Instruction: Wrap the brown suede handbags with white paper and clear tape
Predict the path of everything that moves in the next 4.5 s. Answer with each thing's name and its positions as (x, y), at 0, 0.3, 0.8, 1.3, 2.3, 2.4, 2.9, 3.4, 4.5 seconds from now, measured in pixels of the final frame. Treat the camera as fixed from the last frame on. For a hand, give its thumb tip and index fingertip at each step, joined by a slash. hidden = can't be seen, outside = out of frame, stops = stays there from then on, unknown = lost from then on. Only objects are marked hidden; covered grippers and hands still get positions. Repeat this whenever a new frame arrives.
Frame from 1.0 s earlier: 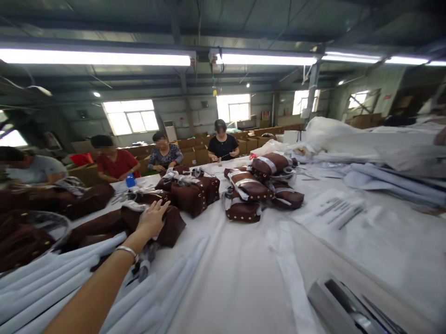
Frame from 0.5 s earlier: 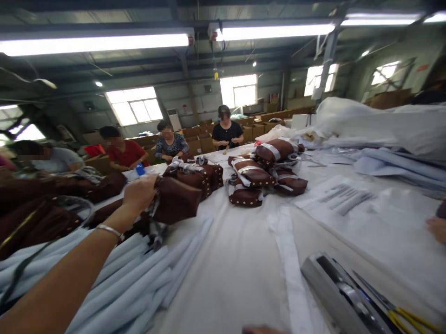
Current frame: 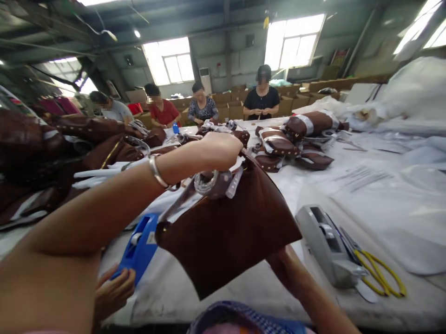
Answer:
brown suede handbag: (229, 223) (218, 256) (227, 246) (225, 241) (226, 242) (226, 242) (221, 245) (225, 245) (226, 238)
left hand: (229, 162)/(232, 161) (244, 202)/(249, 192) (218, 284)/(225, 258) (215, 273)/(228, 265) (220, 279)/(232, 264) (226, 280)/(241, 264) (227, 277)/(244, 264) (234, 283)/(245, 271) (243, 254)/(247, 235)

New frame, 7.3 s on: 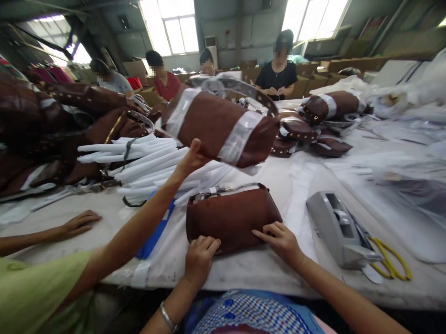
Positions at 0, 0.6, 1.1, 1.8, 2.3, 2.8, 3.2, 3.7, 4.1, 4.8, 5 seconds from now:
white paper roll: hidden hidden hidden hidden hidden (209, 167) (266, 254) (254, 253) (253, 242) stops
left hand: (209, 245)/(220, 243) (217, 251)/(223, 246) (219, 229)/(219, 213) (235, 244)/(241, 229) (230, 244)/(241, 229) (224, 243)/(240, 228) (225, 239)/(241, 225) (222, 240)/(241, 226) (230, 243)/(242, 228) (228, 244)/(242, 230) (224, 244)/(237, 230)
right hand: (268, 233)/(253, 230) (239, 227)/(233, 208) (239, 226)/(234, 207) (268, 243)/(259, 235) (230, 189)/(230, 174) (233, 182)/(229, 176) (329, 259)/(318, 242) (293, 249)/(280, 241) (282, 239)/(271, 231) (258, 250)/(257, 239) (252, 247)/(250, 227)

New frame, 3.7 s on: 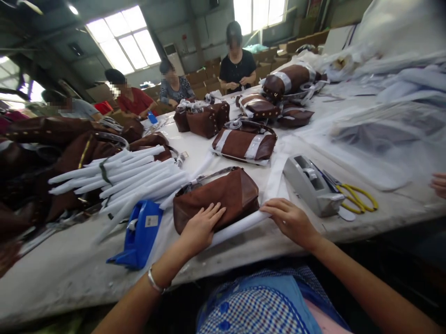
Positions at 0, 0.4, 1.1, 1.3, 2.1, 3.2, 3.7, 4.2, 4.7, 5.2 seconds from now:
brown suede handbag: (215, 200) (215, 202) (211, 202) (209, 203) (209, 203) (200, 191) (199, 191) (198, 192) (213, 210) (215, 218)
white paper roll: (238, 227) (237, 219) (238, 215) (233, 215) (245, 209) (214, 191) (210, 189) (210, 192) (240, 224) hidden
white paper strip: hidden hidden hidden hidden hidden (272, 179) (237, 227) (238, 232) (250, 248) (250, 247)
left hand: (209, 226)/(224, 209) (218, 228)/(226, 210) (216, 229)/(224, 211) (211, 230)/(218, 212) (214, 225)/(222, 212) (197, 214)/(193, 198) (196, 214)/(189, 197) (195, 216)/(191, 202) (212, 232)/(224, 223) (217, 242)/(229, 231)
right hand: (270, 213)/(258, 210) (261, 208)/(251, 204) (242, 224)/(240, 215) (230, 221)/(228, 205) (232, 205)/(226, 205) (254, 200)/(250, 200) (242, 230)/(240, 212) (230, 211)/(225, 197) (266, 174)/(261, 170) (233, 180)/(227, 186)

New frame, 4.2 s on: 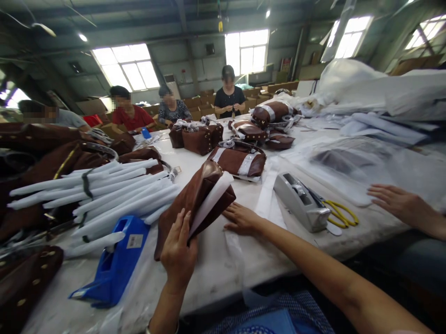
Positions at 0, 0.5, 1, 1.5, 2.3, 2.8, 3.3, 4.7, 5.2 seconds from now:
brown suede handbag: (195, 204) (209, 225) (211, 234) (209, 232) (211, 232) (208, 228) (212, 228) stops
white paper roll: (208, 205) (237, 240) hidden hidden (234, 254) (234, 248) hidden hidden hidden
white paper strip: (235, 249) (248, 266) (246, 269) (249, 264) (245, 218) (232, 210) (234, 213) stops
left hand: (190, 232)/(188, 214) (207, 250)/(221, 239) (213, 261)/(226, 248) (212, 259)/(224, 245) (215, 258)/(226, 245) (214, 255)/(225, 242) (230, 255)/(237, 243) (237, 256)/(248, 243) (235, 255)/(247, 242)
right hand: (225, 227)/(219, 213) (261, 188)/(256, 185) (227, 195)/(222, 201) (221, 195)/(222, 198) (228, 193)/(225, 194) (248, 228)/(235, 229) (250, 237)/(240, 235) (259, 279)/(249, 280) (263, 252)/(249, 246)

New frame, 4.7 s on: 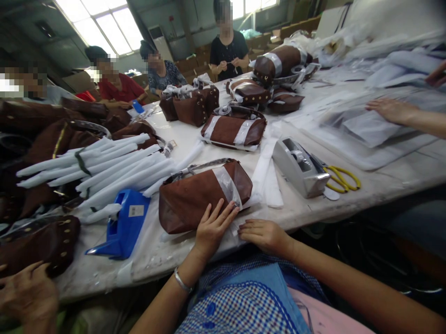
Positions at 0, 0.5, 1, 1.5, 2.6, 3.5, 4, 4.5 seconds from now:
left hand: (227, 221)/(238, 209) (226, 220)/(237, 209) (225, 219)/(235, 207) (228, 221)/(236, 209) (227, 220)/(236, 208) (226, 221)/(231, 215) (223, 220)/(230, 212) (225, 219)/(234, 207)
right hand: (246, 239)/(237, 240) (251, 217)/(237, 212) (242, 207)/(239, 209) (248, 209)/(237, 208) (248, 227)/(241, 228) (239, 206)/(233, 206) (232, 201)/(234, 202) (231, 196)/(237, 200)

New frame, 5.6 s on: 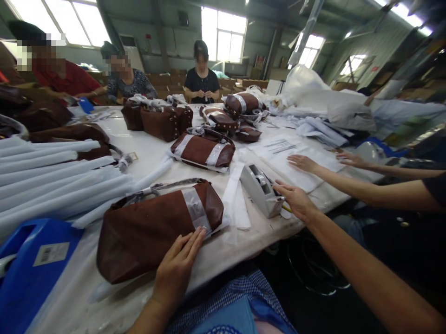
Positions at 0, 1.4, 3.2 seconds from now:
brown suede handbag: (160, 228) (163, 225) (178, 220)
left hand: (188, 251)/(204, 231) (191, 247)/(198, 226) (178, 265)/(182, 258)
right hand: (273, 186)/(272, 187) (224, 246)/(223, 244) unknown

